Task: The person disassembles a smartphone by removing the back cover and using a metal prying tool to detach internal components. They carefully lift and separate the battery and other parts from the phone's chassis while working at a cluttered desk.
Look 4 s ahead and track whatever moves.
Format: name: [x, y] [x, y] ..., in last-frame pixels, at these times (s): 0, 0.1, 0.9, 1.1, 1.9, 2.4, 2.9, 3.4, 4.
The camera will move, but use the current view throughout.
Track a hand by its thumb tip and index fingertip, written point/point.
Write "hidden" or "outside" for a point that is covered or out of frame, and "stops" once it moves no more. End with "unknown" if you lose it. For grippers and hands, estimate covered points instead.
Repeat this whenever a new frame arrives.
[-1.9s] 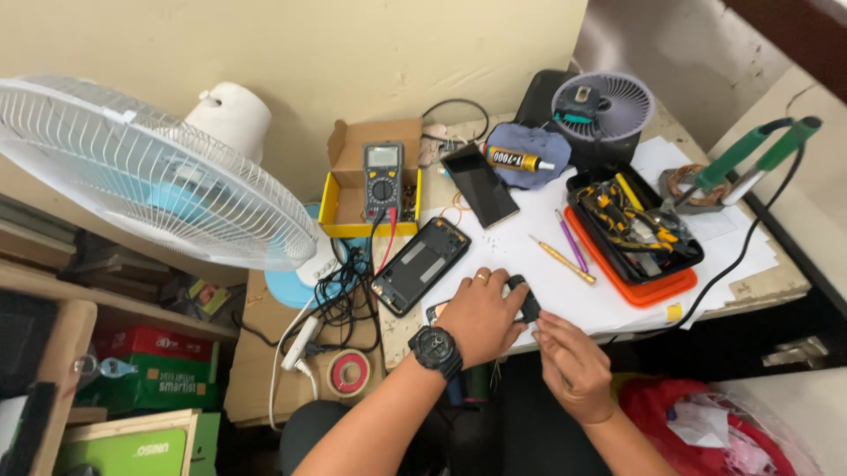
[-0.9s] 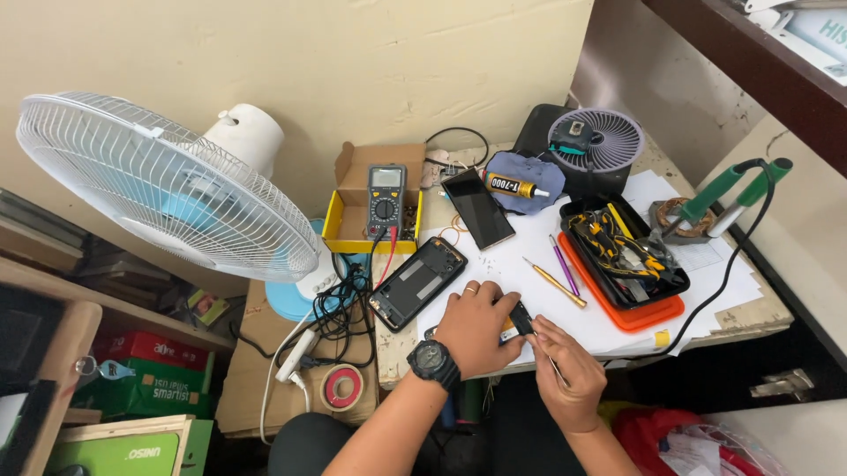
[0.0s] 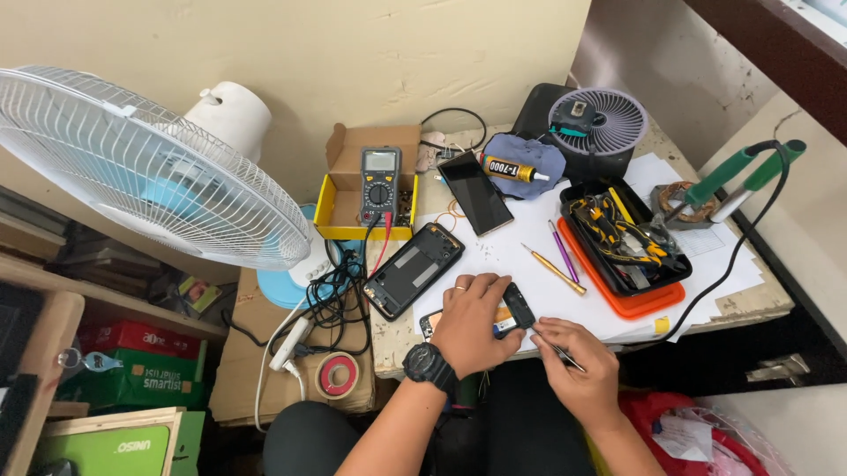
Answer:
opened smartphone chassis with battery: [478, 317] [477, 317] [477, 316] [476, 316] [485, 317] [487, 322] [509, 276] [476, 272] [480, 271]
thin metal prying tool: [564, 356] [563, 355] [587, 313] [559, 301] [560, 288] [555, 302] [584, 318] [538, 322] [541, 309]
small black plastic phone inner cover: [519, 305] [518, 305] [517, 300] [516, 298] [534, 285] [524, 287] stops
left hand: [522, 333]/[508, 278] [521, 333]/[509, 278] [527, 316]/[503, 259] [523, 316]/[499, 257] [493, 354]/[468, 300] [487, 356]/[479, 292] [480, 312]/[423, 254] [472, 312]/[470, 280] [474, 314]/[472, 281]
right hand: [534, 341]/[538, 337] [533, 341]/[537, 337] [576, 307]/[562, 300] [540, 294]/[529, 284] [546, 293]/[551, 278] [542, 308]/[531, 288] [553, 325]/[558, 308] [511, 329]/[515, 312] [519, 319]/[516, 305]

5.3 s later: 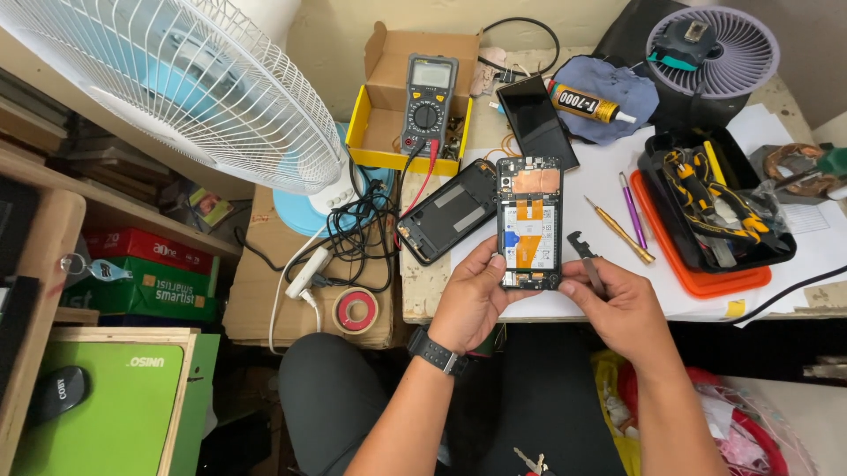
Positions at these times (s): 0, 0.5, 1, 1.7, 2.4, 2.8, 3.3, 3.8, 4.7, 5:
opened smartphone chassis with battery: [529, 223] [530, 222] [529, 223] [535, 228] [538, 234] [543, 230] stops
thin metal prying tool: [593, 276] [592, 275] [586, 281] hidden hidden [569, 283] [578, 288] [581, 289] [587, 291] [590, 295]
left hand: [501, 256]/[517, 233] [504, 255]/[517, 231] [509, 254]/[518, 228] [530, 282]/[526, 233] [526, 291]/[535, 234] [519, 296]/[534, 237] stops

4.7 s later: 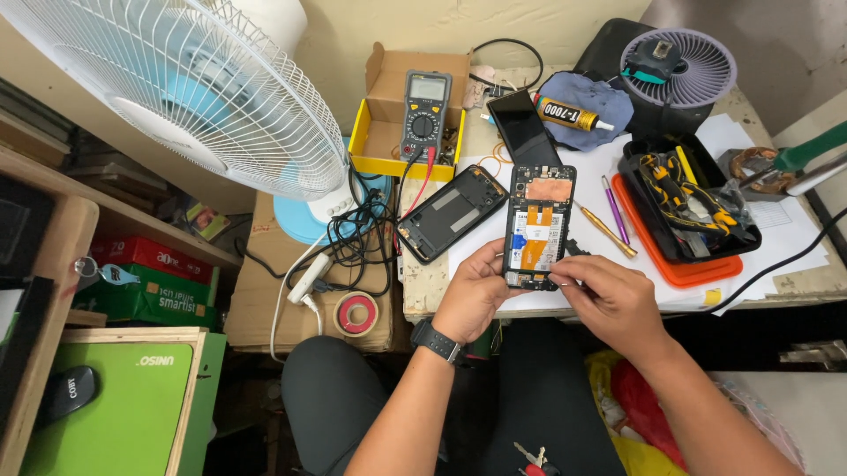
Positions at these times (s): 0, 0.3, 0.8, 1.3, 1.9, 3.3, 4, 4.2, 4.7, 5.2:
opened smartphone chassis with battery: [539, 227] [536, 229] [527, 228] [524, 224] stops
thin metal prying tool: [574, 282] [577, 284] [604, 252] [592, 234] [580, 255] [560, 275] hidden hidden hidden hidden
left hand: [509, 293]/[525, 237] [508, 294]/[524, 240] [502, 294]/[514, 239] [503, 294]/[512, 236] stops
right hand: [557, 273]/[550, 270] [559, 276]/[551, 275] [582, 240]/[581, 229] [591, 242]/[576, 229] [567, 254]/[561, 246] [546, 269]/[537, 261] [532, 272]/[539, 271] stops

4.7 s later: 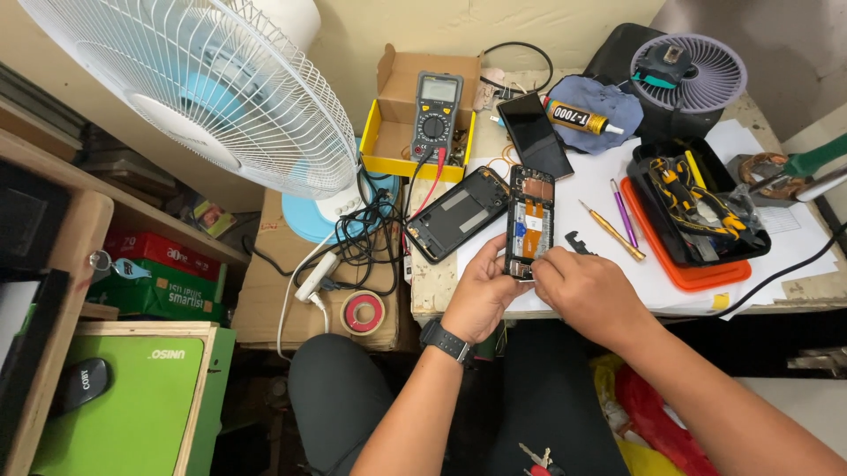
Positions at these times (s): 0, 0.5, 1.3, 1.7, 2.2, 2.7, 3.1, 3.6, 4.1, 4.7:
thin metal prying tool: hidden hidden [571, 275] [573, 276] [575, 257] stops
right hand: [535, 275]/[544, 273] [538, 274]/[544, 273] [542, 276]/[549, 260] stops

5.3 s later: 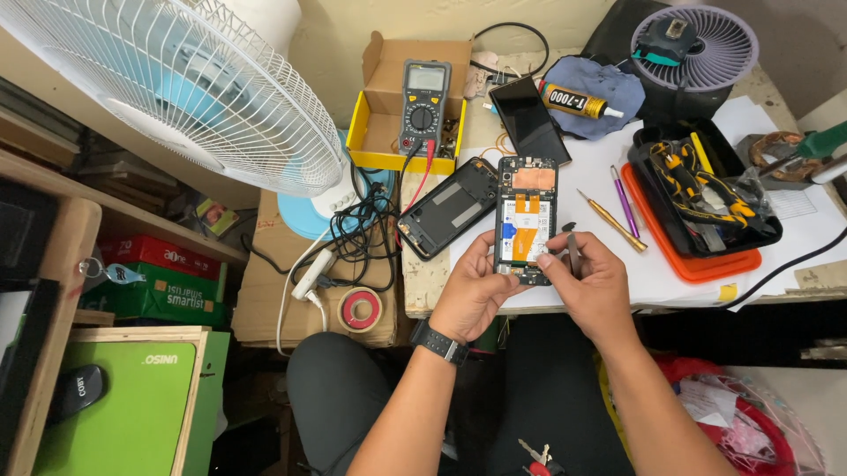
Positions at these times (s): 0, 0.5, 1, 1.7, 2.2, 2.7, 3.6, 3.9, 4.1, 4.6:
thin metal prying tool: [573, 254] [575, 254] [576, 252] [583, 234] [576, 245] hidden hidden hidden hidden hidden
right hand: [539, 257]/[546, 248] [540, 258]/[547, 249] [554, 254]/[550, 248] [577, 245]/[569, 224] [571, 253]/[561, 246] [572, 259]/[564, 239] [542, 255]/[549, 243] [545, 259]/[555, 242] [571, 248]/[581, 229] [560, 216]/[560, 204]

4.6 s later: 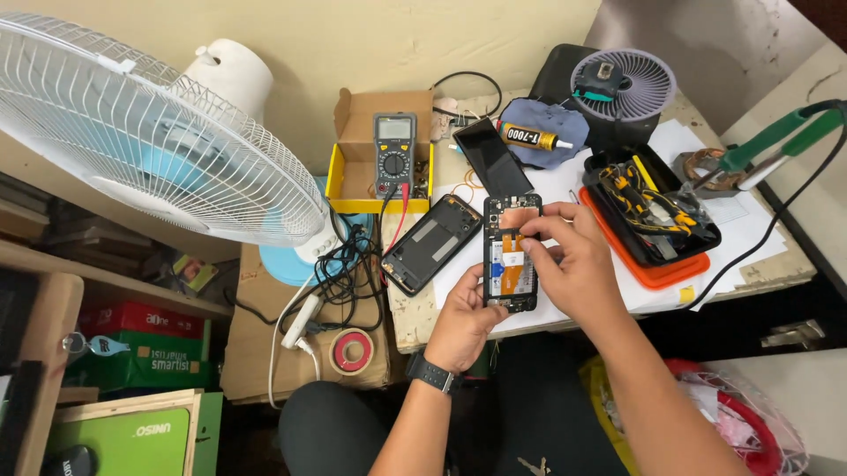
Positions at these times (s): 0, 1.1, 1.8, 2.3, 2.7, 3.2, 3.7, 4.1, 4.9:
opened smartphone chassis with battery: [511, 254] [525, 260] [527, 260] [526, 260] [535, 277] [532, 249] [512, 261] [508, 264] [505, 281]
left hand: [510, 312]/[503, 262] [516, 319]/[519, 263] [516, 319]/[518, 264] [514, 318]/[516, 262] [504, 324]/[515, 275] [460, 261]/[470, 239] [496, 273]/[478, 242] [495, 286]/[476, 245] [514, 299]/[474, 248]
right hand: [529, 242]/[527, 232] [539, 248]/[537, 235] [545, 261]/[547, 234] [536, 262]/[544, 241] [566, 247]/[585, 201] [562, 271]/[593, 228] [535, 290]/[569, 256] [529, 297]/[547, 265] [535, 295]/[537, 281]

